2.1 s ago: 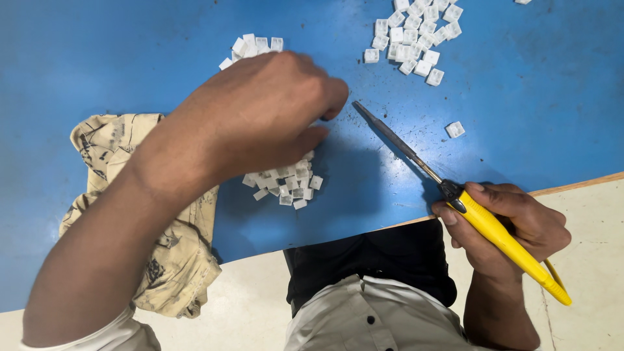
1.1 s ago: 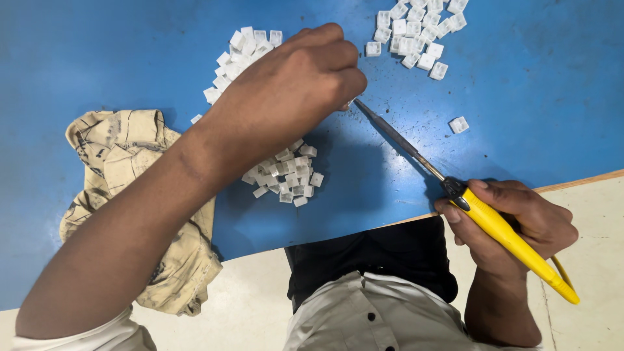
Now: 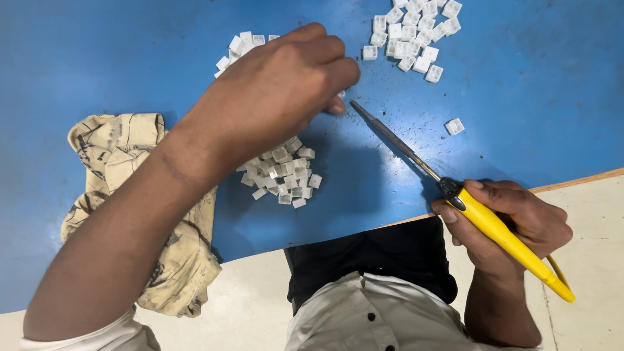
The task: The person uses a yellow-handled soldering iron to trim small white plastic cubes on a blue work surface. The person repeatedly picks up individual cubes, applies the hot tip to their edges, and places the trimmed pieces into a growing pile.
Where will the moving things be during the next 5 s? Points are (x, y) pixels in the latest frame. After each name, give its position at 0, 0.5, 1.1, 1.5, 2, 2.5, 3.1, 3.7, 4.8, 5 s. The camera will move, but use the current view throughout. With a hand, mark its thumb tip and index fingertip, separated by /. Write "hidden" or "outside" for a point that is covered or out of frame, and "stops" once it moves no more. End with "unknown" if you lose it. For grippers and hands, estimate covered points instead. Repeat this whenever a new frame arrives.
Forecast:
small white plastic cube: (341, 95) (358, 84) (379, 71) (394, 62) stops
small white plastic cube: hidden hidden hidden hidden hidden (327, 100) (347, 104) hidden (347, 103) (353, 99)
left hand: (334, 101)/(331, 89) (328, 100)/(333, 98) (330, 93)/(337, 84) (334, 129)/(324, 103) (324, 136)/(307, 128) (326, 118)/(322, 92) (330, 105)/(336, 98) (331, 95)/(334, 93) (329, 99)/(336, 96) (326, 96)/(339, 96)

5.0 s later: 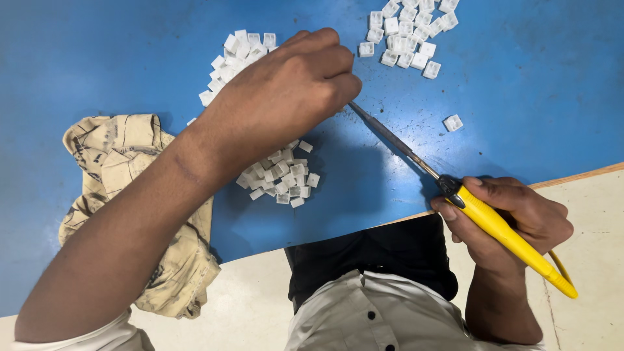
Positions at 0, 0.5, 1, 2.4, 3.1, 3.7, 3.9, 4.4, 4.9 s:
small white plastic cube: (349, 97) (365, 83) (381, 68) stops
small white plastic cube: hidden hidden hidden (344, 100) (340, 98) (337, 96) (337, 100) (346, 102) (342, 81)
left hand: (321, 95)/(335, 94) (325, 91)/(330, 86) (322, 147)/(313, 129) (321, 94)/(328, 91) (324, 92)/(330, 86) (334, 107)/(329, 93) (324, 96)/(324, 92) (323, 95)/(335, 91) (330, 89)/(330, 73)

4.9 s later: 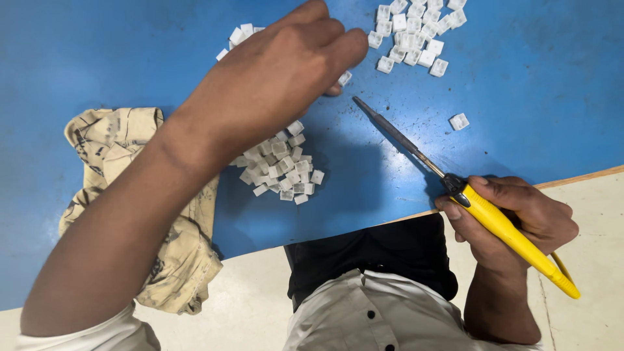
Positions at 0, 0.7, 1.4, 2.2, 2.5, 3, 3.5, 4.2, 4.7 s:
small white plastic cube: (344, 78) (373, 52) stops
small white plastic cube: hidden hidden (334, 90) (344, 97) (351, 95) (345, 89) (344, 93) (362, 77) (375, 65)
left hand: (332, 85)/(331, 69) (326, 118)/(317, 105) (324, 86)/(322, 85) (324, 94)/(330, 91) (329, 92)/(330, 89) (339, 84)/(367, 64) (322, 89)/(330, 84) (327, 90)/(334, 89) (329, 108)/(337, 76)

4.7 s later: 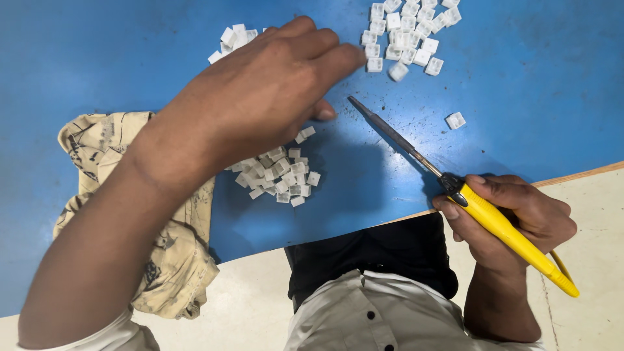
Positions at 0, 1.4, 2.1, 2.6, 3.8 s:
small white plastic cube: hidden (344, 98) (345, 90) (341, 92) (342, 84)
left hand: (328, 109)/(336, 77) (329, 93)/(332, 91) (324, 89)/(346, 77) (333, 99)/(327, 89) (327, 92)/(330, 75)

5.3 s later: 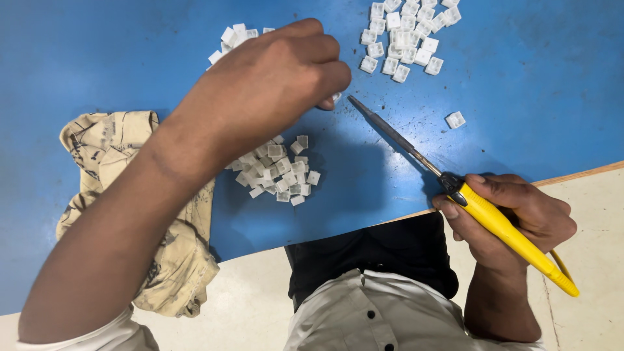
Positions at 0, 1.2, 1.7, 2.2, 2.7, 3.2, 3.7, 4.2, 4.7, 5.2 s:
small white plastic cube: (336, 97) (340, 89) (336, 92) (345, 78) (354, 63) (364, 48) stops
left hand: (322, 99)/(319, 92) (321, 93)/(329, 80) (329, 100)/(324, 86) (321, 92)/(331, 90) (322, 84)/(326, 84) (318, 139)/(312, 109) (337, 102)/(325, 82) (335, 96)/(326, 87) (329, 95)/(328, 89) (324, 88)/(328, 89)

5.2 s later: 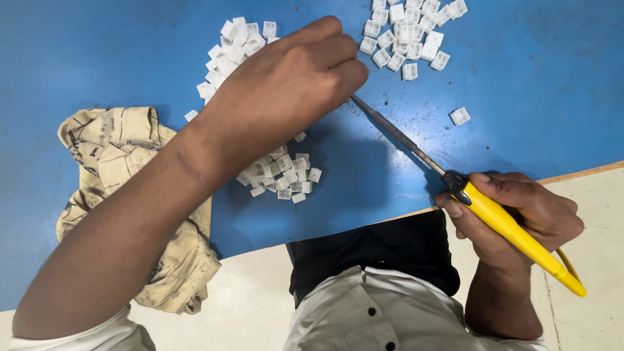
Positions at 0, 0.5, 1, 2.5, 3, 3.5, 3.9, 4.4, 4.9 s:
small white plastic cube: hidden hidden hidden hidden hidden (323, 94) (325, 96) (325, 74) (331, 81)
left hand: (327, 87)/(331, 87) (342, 93)/(361, 74) (327, 88)/(328, 85) unknown
right hand: (447, 187)/(476, 181) (446, 191)/(474, 183) (446, 189)/(475, 181) (457, 190)/(482, 178) (454, 185)/(478, 171) (446, 184)/(471, 168) (447, 185)/(472, 173) stops

